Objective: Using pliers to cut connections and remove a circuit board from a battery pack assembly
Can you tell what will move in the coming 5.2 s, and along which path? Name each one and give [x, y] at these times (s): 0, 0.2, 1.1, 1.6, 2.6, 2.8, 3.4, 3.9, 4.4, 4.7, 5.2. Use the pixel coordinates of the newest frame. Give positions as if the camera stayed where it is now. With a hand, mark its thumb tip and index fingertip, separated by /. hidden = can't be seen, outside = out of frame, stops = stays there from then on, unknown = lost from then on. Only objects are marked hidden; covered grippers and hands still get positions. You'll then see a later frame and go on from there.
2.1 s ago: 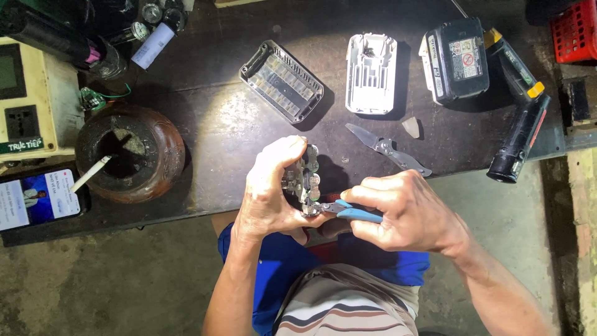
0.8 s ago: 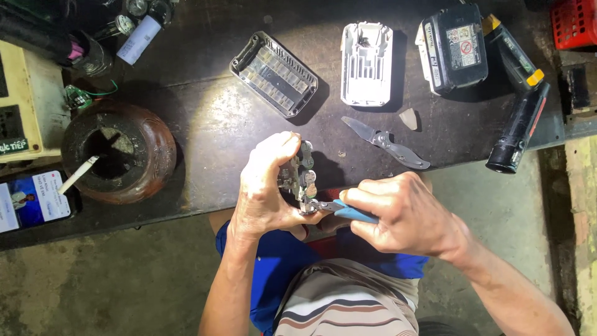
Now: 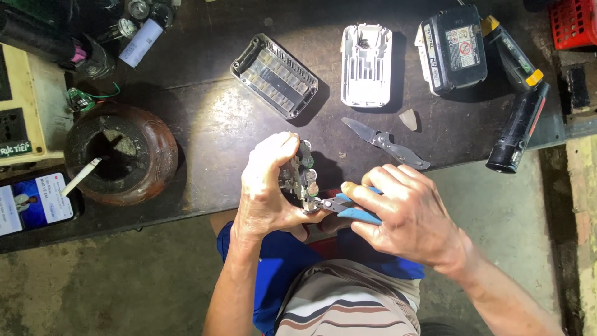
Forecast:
blue-handled flush cutters: [347, 206] [348, 208] [347, 208] [344, 207] [346, 202] [346, 202] [343, 204] [344, 203] [349, 191] [345, 201] [343, 204]
left hand: [327, 205]/[296, 141] [328, 204]/[296, 141] [329, 204]/[292, 141] [330, 208]/[295, 143] [326, 205]/[294, 141] [326, 207]/[296, 142] [326, 210]/[300, 145] [325, 209]/[301, 147] [322, 202]/[280, 140] [325, 204]/[283, 143] [325, 208]/[287, 145]
right hand: [349, 208]/[351, 199] [347, 215]/[354, 203] [347, 211]/[350, 195] [344, 219]/[350, 208] [350, 209]/[350, 196] [348, 211]/[347, 197] [350, 215]/[352, 200] [353, 209]/[337, 198] [343, 191]/[346, 168] [346, 200]/[343, 176] [347, 210]/[342, 180]

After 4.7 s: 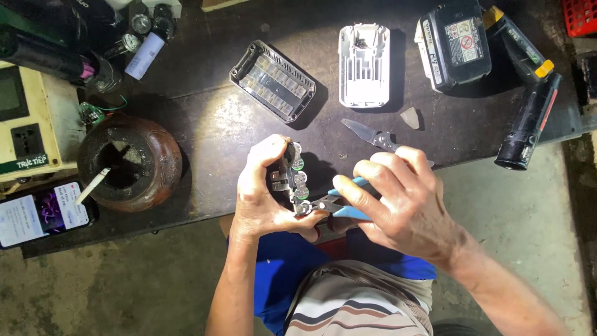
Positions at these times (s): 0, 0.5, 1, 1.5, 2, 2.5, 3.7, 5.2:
right hand: [345, 203]/[341, 178] [348, 212]/[340, 182] [350, 203]/[338, 178] [353, 206]/[339, 177] [346, 205]/[339, 177] [356, 212]/[337, 179] [347, 201]/[329, 181] [347, 178]/[339, 181]

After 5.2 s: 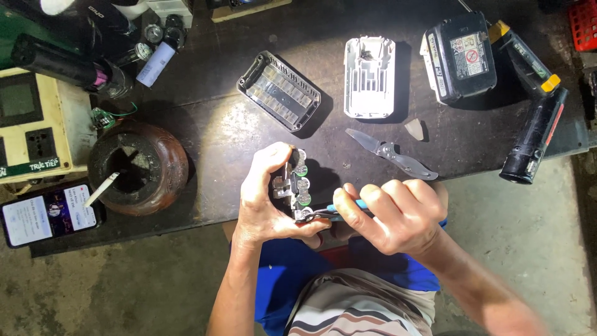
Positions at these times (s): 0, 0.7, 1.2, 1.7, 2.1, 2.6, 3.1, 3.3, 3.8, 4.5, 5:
battery cell pack with circuit board: [295, 185] [298, 183] [299, 177] [307, 175] [311, 171] [312, 169] [299, 176] [303, 171] [317, 167] [330, 152] [326, 162]
blue-handled flush cutters: [338, 209] [366, 209] [342, 190] [353, 176] [346, 204] [379, 208] [459, 159] [450, 148] [450, 136] stops
left hand: [327, 221]/[287, 151] [335, 203]/[277, 159] [332, 178]/[281, 147] [337, 174]/[290, 145] [335, 175]/[291, 142] [345, 177]/[291, 135] [342, 196]/[277, 148] [345, 195]/[284, 140] [337, 185]/[300, 133] [352, 175]/[317, 118] [348, 182]/[314, 124]
right hand: [349, 189]/[341, 192] [335, 212]/[344, 200] [327, 193]/[332, 181] [335, 188]/[339, 174] [326, 196]/[331, 193] [356, 198]/[362, 197] [445, 152]/[467, 135] [441, 145]/[465, 130] [528, 135]/[547, 123] outside unknown

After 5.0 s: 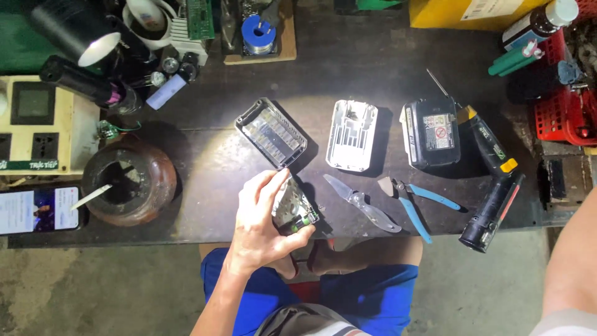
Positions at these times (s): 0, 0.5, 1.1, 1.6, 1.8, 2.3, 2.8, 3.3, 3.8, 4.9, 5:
battery cell pack with circuit board: [292, 205] [284, 209] [283, 213] [281, 213] [279, 211] [278, 210] [277, 210] [276, 209] [277, 212] [281, 220] [275, 220]
green and yellow long-nose pliers: hidden hidden [384, 270] [359, 243] [354, 239] [355, 233] [353, 236] [353, 236] [350, 237] [469, 230] [481, 229]
left hand: [311, 226]/[285, 171] [306, 227]/[289, 186] [304, 225]/[292, 198] [305, 224]/[291, 200] [305, 223]/[290, 200] [305, 222]/[291, 200] [305, 222]/[291, 200] [304, 222]/[291, 201] [303, 222]/[290, 201] [300, 232]/[287, 198] [297, 233]/[277, 201]

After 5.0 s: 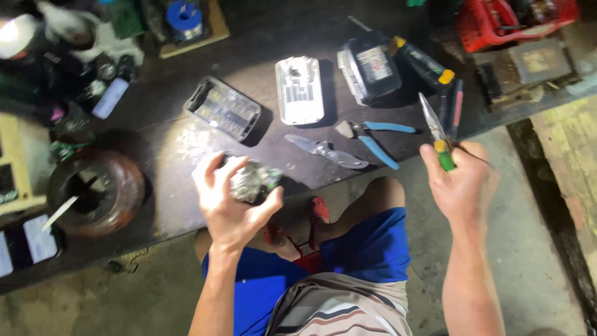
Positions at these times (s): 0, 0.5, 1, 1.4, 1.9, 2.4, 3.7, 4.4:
battery cell pack with circuit board: [250, 180] [232, 183] [250, 201] [246, 200] [232, 194] [234, 193] [241, 181] [246, 181]
green and yellow long-nose pliers: [439, 140] [432, 106] [422, 112] stops
grey folding knife: [325, 150] [325, 150] [325, 150] [325, 150] [325, 150] [325, 150] [297, 189] [291, 185]
left hand: [274, 188]/[246, 161] [259, 193]/[225, 167] [244, 176]/[250, 178] [257, 219]/[234, 178] [246, 209]/[214, 171] [256, 202]/[229, 178] [256, 180]/[239, 165] [260, 177]/[241, 166]
right hand: [427, 151]/[444, 164] [428, 121]/[443, 122] [297, 214]/[306, 183] [256, 207]/[261, 178] [255, 195]/[260, 177] [313, 178]/[315, 171] [293, 195]/[284, 171] [291, 190]/[278, 167]

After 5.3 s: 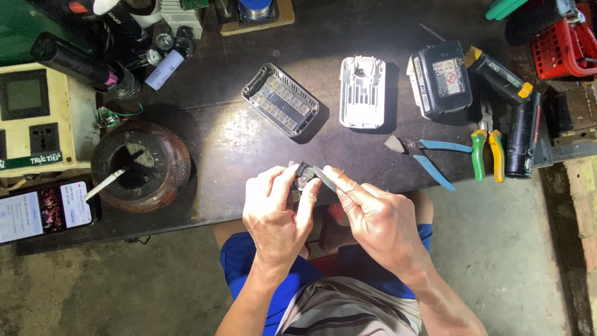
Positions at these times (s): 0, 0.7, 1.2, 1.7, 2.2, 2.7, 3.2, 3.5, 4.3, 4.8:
blue-handled flush cutters: [423, 152] [423, 152] [423, 152] [423, 152] [423, 152] [423, 152] [423, 152] [423, 152] [426, 160] [405, 176]
grey folding knife: [339, 189] [341, 191] [334, 187] [332, 185] [335, 184] [338, 182] [342, 185] [380, 163] [475, 118] [475, 118]
right hand: [342, 193]/[329, 169] [336, 184]/[318, 170] [337, 197]/[323, 175] [336, 195]/[329, 178] [339, 197]/[339, 186] [340, 180]/[323, 165] [340, 181]/[326, 170] [378, 172]/[381, 150] [411, 167]/[430, 145] [380, 183]/[408, 155]

